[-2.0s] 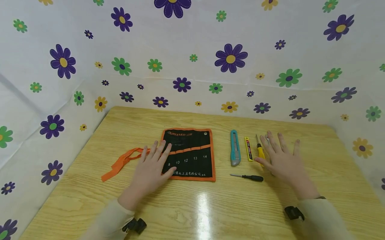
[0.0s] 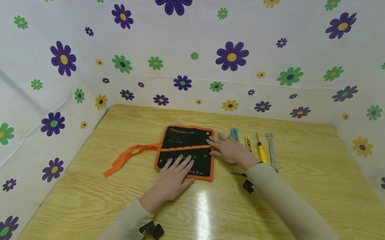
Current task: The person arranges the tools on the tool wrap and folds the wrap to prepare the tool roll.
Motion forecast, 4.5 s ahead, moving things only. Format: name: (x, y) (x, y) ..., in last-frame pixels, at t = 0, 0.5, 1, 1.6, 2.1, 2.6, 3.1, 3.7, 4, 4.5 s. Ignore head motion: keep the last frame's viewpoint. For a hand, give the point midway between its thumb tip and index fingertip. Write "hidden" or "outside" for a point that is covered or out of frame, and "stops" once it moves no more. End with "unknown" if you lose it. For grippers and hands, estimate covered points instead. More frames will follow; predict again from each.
right hand: (208, 145) (210, 151) (210, 154) (209, 159) (207, 166) (204, 171) (201, 176) (197, 179) stops

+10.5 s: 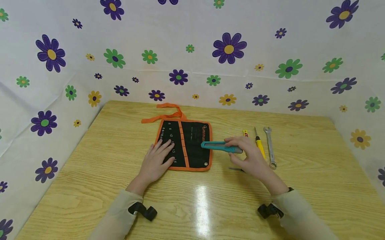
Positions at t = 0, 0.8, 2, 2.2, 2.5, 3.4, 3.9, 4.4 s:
teal utility knife: (222, 147) (212, 159) (208, 161) (207, 161) (205, 161) (203, 162) stops
right hand: (228, 150) (220, 160) (212, 164) (210, 163) (208, 163) (208, 164) (214, 162) (210, 163)

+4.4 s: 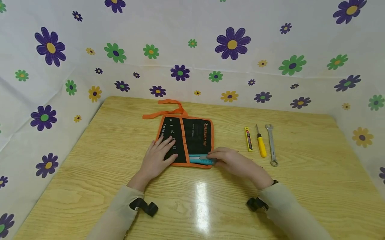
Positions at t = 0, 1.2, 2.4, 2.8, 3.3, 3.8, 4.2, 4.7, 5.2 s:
right hand: (211, 160) (201, 160) (203, 159) (228, 154) (262, 150) (272, 150) stops

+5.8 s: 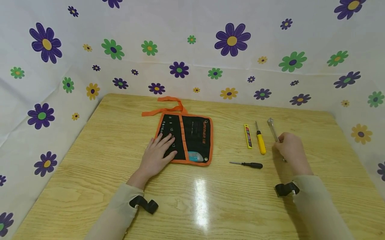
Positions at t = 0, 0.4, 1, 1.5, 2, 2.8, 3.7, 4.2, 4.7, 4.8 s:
silver combination wrench: (277, 139) (279, 138) (280, 135) (265, 135) (244, 137) (214, 145) (209, 148) (207, 148) (202, 148) (201, 148)
right hand: (275, 143) (279, 140) (279, 135) (267, 135) (250, 137) (223, 143) (215, 145) (212, 146) (206, 147) (205, 147)

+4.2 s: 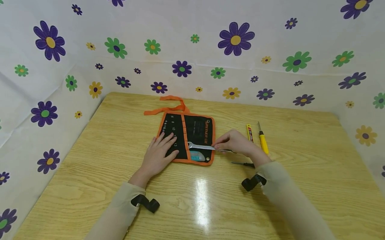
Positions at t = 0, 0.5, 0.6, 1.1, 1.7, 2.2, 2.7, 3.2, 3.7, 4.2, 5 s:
silver combination wrench: (209, 148) (205, 148) (203, 148) (201, 147) (198, 145) (200, 146) (204, 146) (204, 146) (204, 146) (203, 146) (198, 146)
right hand: (214, 146) (208, 147) (207, 147) (210, 148) (207, 145) (210, 145) (222, 146) (226, 147) (225, 146) (223, 146) (212, 146)

